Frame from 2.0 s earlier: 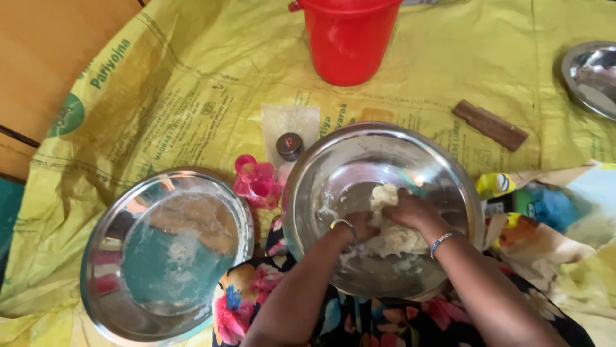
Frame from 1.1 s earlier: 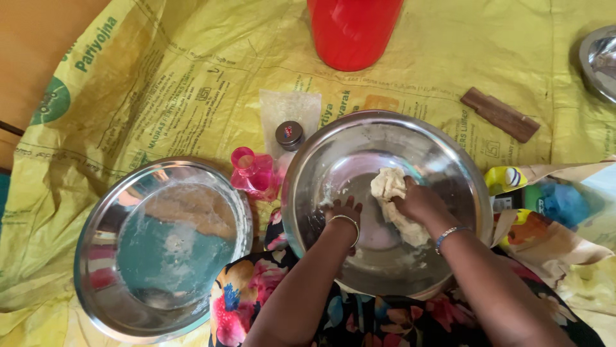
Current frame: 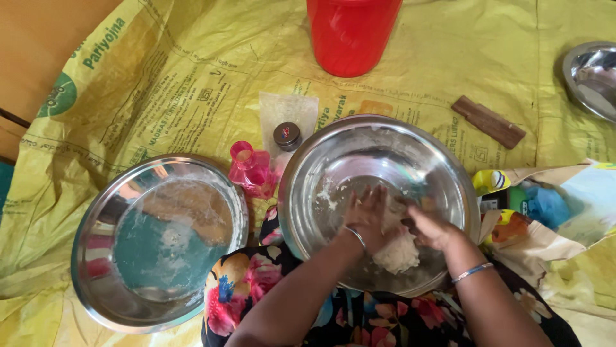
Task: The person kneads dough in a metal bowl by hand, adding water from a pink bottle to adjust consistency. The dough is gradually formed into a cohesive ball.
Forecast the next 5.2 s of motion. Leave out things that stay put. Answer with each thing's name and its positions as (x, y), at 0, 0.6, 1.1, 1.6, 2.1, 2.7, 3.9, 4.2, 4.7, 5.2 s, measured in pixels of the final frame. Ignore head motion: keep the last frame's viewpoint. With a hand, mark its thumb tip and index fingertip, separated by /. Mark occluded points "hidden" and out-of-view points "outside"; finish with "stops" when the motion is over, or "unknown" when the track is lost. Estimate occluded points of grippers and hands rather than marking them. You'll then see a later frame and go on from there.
lump of pale dough: (394, 237) (387, 228) (386, 227) (397, 225) (376, 219) (362, 175) (368, 236) (362, 193) (355, 184) (419, 206)
large steel mixing bowl: (378, 205) (378, 205) (378, 205) (378, 205) (386, 199) (393, 200) (389, 204) (390, 197) (388, 195) (389, 191)
left hand: (400, 232)/(386, 191) (391, 253)/(390, 220) (397, 263)/(394, 198) (410, 240)/(395, 190) (309, 178)/(280, 156) (314, 173)/(297, 161) (312, 169)/(296, 160) stops
right hand: (400, 203)/(396, 202) (413, 189)/(405, 197) (402, 195)/(402, 202) (406, 202)/(418, 192) (369, 226)/(375, 195) (363, 172)/(369, 153) (376, 269)/(356, 254) (341, 210)/(339, 190) (340, 206)/(338, 184) (433, 236)/(443, 236)

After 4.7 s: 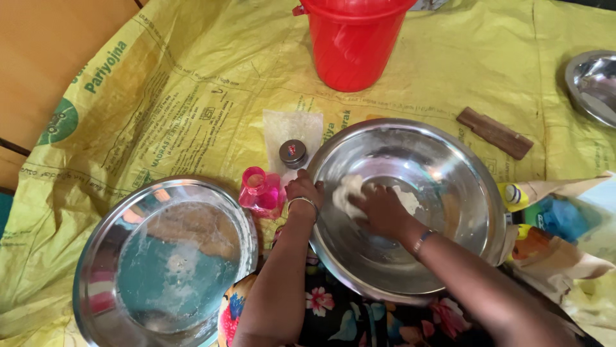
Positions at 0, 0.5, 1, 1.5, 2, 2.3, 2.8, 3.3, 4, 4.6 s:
lump of pale dough: (371, 200) (438, 222) (426, 216) (385, 221) (377, 186) (418, 196) (393, 236) (383, 240) (365, 234) (360, 193)
left hand: (320, 183)/(303, 178) (322, 184)/(305, 177) (322, 188)/(301, 174) (319, 187)/(297, 166) (321, 188)/(303, 161) (317, 184)/(300, 159) (318, 184)/(300, 159) (320, 186)/(305, 160) (323, 182)/(310, 155) (326, 184)/(313, 158)
right hand: (357, 223)/(352, 201) (455, 253)/(465, 252) (406, 199)/(438, 172) (360, 236)/(342, 217) (374, 185)/(361, 172) (408, 179)/(413, 157) (404, 221)/(421, 240) (395, 240)/(400, 210) (355, 240)/(336, 216) (357, 184)/(371, 161)

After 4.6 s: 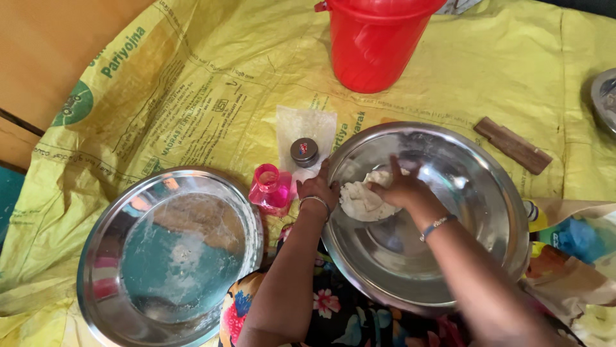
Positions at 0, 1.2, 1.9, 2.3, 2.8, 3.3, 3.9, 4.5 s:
lump of pale dough: (371, 198) (429, 218) (413, 221) (412, 224) (410, 213) (409, 219) (401, 210) (398, 210)
large steel mixing bowl: (424, 216) (419, 227) stops
right hand: (369, 188)/(384, 166) (438, 219)/(432, 180) (422, 213)/(437, 233) (432, 255)/(383, 233) (388, 195)/(418, 184) (438, 239)/(380, 216) (383, 190)/(403, 194) (384, 211)/(383, 179)

